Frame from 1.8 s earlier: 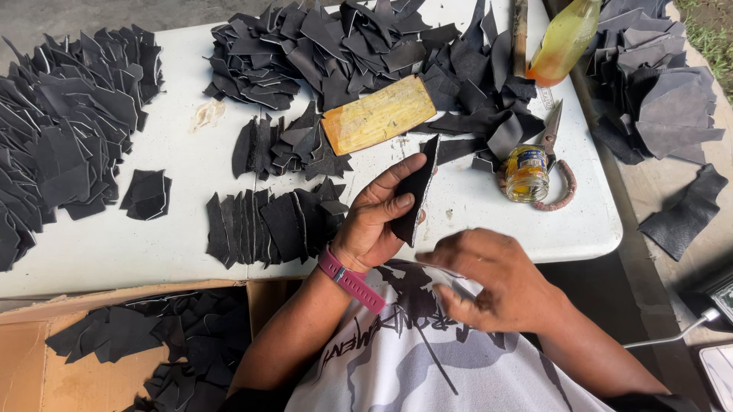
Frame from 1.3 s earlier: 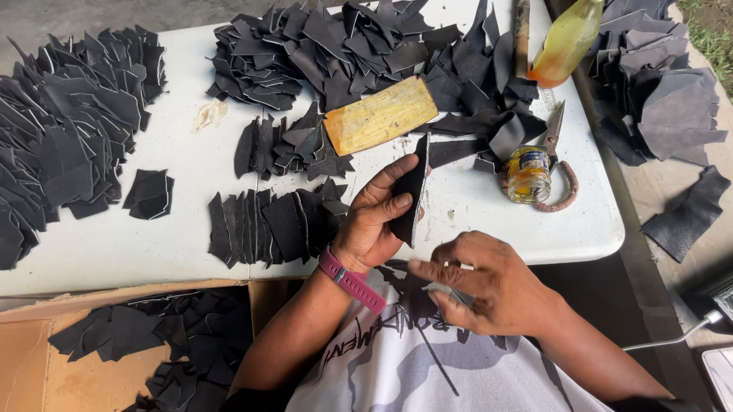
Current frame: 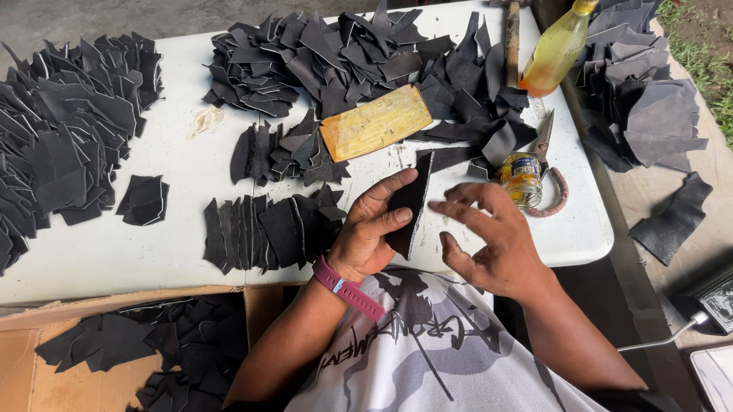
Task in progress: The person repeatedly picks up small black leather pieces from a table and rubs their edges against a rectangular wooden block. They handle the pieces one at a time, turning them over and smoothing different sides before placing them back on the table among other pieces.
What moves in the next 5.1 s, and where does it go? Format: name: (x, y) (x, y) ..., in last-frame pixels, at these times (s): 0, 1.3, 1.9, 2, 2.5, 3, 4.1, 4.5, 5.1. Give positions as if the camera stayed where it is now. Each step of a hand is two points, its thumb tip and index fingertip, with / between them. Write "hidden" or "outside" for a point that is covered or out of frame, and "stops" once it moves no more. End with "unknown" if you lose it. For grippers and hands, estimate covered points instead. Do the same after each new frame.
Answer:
black leather piece with curved edge: (409, 206) (284, 210) (253, 162) (223, 153) (248, 150) hidden hidden hidden hidden
tapered black leather strip: (450, 158) (450, 158) (450, 158) (450, 158) (450, 158) (432, 185) (405, 189) (406, 188) (416, 179)
left hand: (407, 216)/(415, 176) (269, 195)/(269, 187) (239, 176)/(231, 169) (220, 162)/(208, 154) (218, 168)/(235, 154) (366, 183)/(367, 158) (407, 204)/(408, 190) (410, 193)/(402, 175) (371, 182)/(401, 185)
right hand: (445, 240)/(433, 202) (433, 231)/(441, 184) (432, 233)/(435, 188) (431, 232)/(436, 188) (437, 190)/(441, 143) (438, 187)/(456, 141) (512, 237)/(514, 203) (444, 231)/(475, 162) (457, 179)/(480, 138)

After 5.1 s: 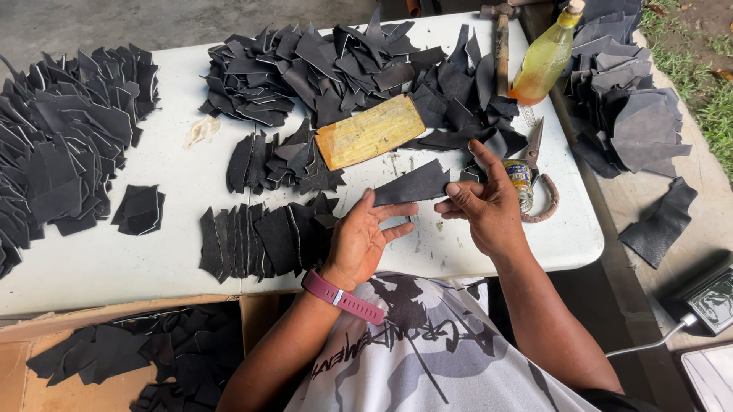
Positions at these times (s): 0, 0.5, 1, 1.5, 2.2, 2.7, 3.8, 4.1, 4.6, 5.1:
tapered black leather strip: (412, 187) (395, 187) (392, 192) (356, 149) (363, 144) (359, 135) (359, 157) (357, 188) (385, 205) (389, 203)
rectangular yellow wooden block: (369, 132) (369, 132) (369, 132) (380, 130) (391, 123) (388, 126) (396, 127) (390, 130) stops
left hand: (367, 191)/(397, 193) (388, 188)/(372, 165) (390, 193)/(381, 163) (349, 151)/(330, 115) (355, 134)/(351, 116) (353, 126)/(332, 103) (343, 145)/(332, 122) (352, 174)/(345, 143) (381, 200)/(387, 161) (385, 196)/(390, 160)
right hand: (453, 187)/(475, 146) (425, 239)/(452, 178) (434, 225)/(447, 171) (399, 142)/(430, 79) (425, 123)/(463, 77) (423, 126)/(463, 78) (427, 123)/(468, 87) (419, 178)/(429, 119) (412, 217)/(411, 158) (430, 276)/(415, 243)

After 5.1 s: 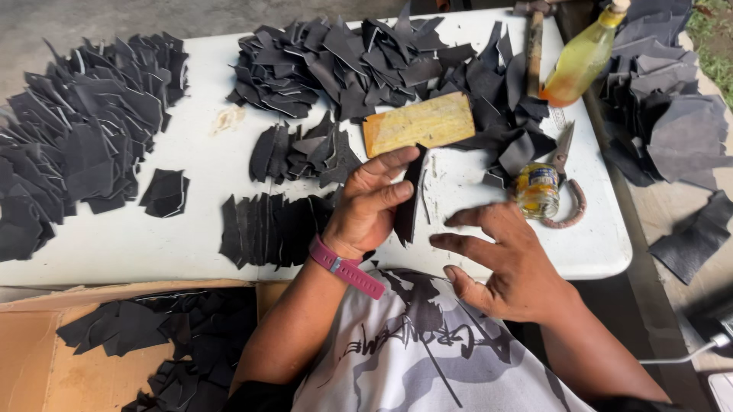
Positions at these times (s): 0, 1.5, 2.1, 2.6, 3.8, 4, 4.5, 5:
tapered black leather strip: (410, 197) (430, 196) (428, 200) (429, 210) (418, 206) (415, 203) (404, 195) (413, 213)
left hand: (407, 190)/(414, 154) (424, 214)/(439, 166) (422, 218)/(433, 169) (417, 226)/(435, 179) (415, 223)/(426, 174) (412, 221)/(422, 171) (412, 214)/(411, 170) (413, 228)/(415, 174)
right hand: (451, 271)/(436, 239) (462, 279)/(431, 233) (446, 292)/(424, 241) (464, 222)/(464, 162) (437, 289)/(417, 248) (442, 298)/(422, 264) (458, 253)/(438, 215) (463, 247)/(453, 185)

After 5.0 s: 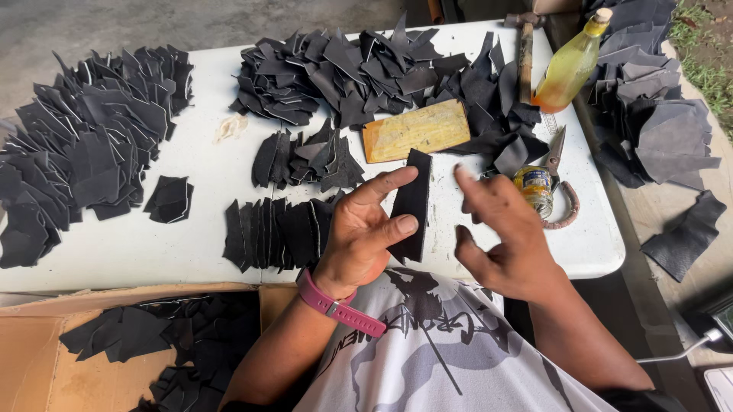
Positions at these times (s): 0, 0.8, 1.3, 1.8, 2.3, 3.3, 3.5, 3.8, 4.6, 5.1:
tapered black leather strip: (411, 206) (391, 216) (269, 234) (260, 220) (287, 208) stops
black leather strip with rounded end: hidden hidden hidden hidden hidden (477, 124) (467, 127) (441, 157) (449, 205) (442, 197)
rectangular yellow wooden block: (416, 130) (416, 130) (416, 130) (407, 130) (428, 112) (394, 187) (394, 179) stops
left hand: (413, 223)/(414, 172) (392, 230)/(398, 179) (272, 228)/(274, 226) (268, 232)/(274, 218) (255, 207)/(249, 191) (408, 231)/(407, 171) (424, 176)/(410, 139) (427, 157)/(424, 155) (435, 226)/(445, 183) (448, 198)/(455, 182)
right hand: (461, 243)/(450, 182) (454, 211)/(432, 160) (463, 223)/(473, 168) (455, 122)/(477, 51) (446, 120)/(430, 82) (511, 134)/(492, 93) (495, 126)/(510, 50) (460, 162)/(488, 96) (478, 191)/(517, 117) (462, 233)/(493, 154)

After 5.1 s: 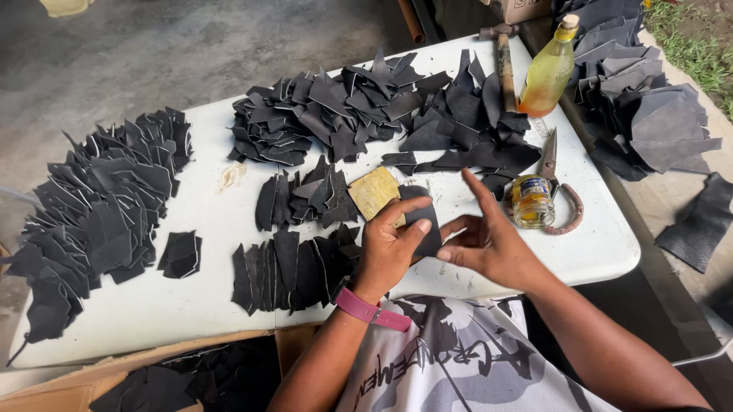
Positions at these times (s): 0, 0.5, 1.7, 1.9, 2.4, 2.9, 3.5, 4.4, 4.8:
black leather strip with rounded end: (420, 221) (412, 214) (386, 216) (370, 211) (359, 215) (384, 202) (379, 205) (382, 207) (388, 214)
rectangular yellow wooden block: (381, 200) (381, 200) (381, 200) (381, 200) (383, 196) (396, 199) (396, 206) (414, 209) (414, 209)
left hand: (426, 222)/(431, 205) (406, 208)/(412, 184) (379, 216)/(383, 193) (362, 210)/(361, 187) (353, 210)/(340, 172) (380, 205)/(383, 173) (380, 233)/(380, 172) (379, 201)/(377, 179) (387, 205)/(386, 172)
right hand: (444, 256)/(466, 173) (499, 249)/(494, 217) (479, 246)/(474, 191) (419, 228)/(437, 168) (406, 212)/(428, 148) (431, 186)/(454, 110) (429, 186)/(447, 115) (458, 230)/(425, 170) (432, 237)/(404, 170)

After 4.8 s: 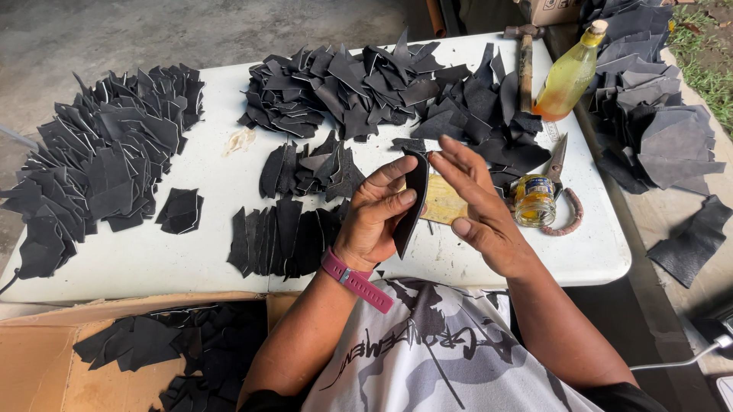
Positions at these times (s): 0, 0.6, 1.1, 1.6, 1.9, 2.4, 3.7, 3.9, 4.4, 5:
black leather strip with rounded end: (411, 204) (411, 203) (409, 212) (429, 216) (431, 219) (424, 213) (425, 202) (439, 205) (432, 199) (428, 207)
left hand: (412, 194)/(414, 162) (411, 195)/(416, 162) (408, 206)/(414, 173) (427, 211)/(436, 179) (430, 214)/(441, 182) (423, 207)/(432, 177) (420, 219)/(426, 175) (432, 224)/(441, 174) (427, 216)/(434, 171) (418, 208)/(426, 176)
right hand: (457, 226)/(433, 160) (438, 237)/(426, 185) (544, 267)/(539, 218) (515, 273)/(503, 208) (479, 258)/(460, 188) (463, 291)/(429, 246) (527, 269)/(513, 218) (482, 299)/(469, 224) (467, 280)/(437, 243) (462, 303)/(434, 275)

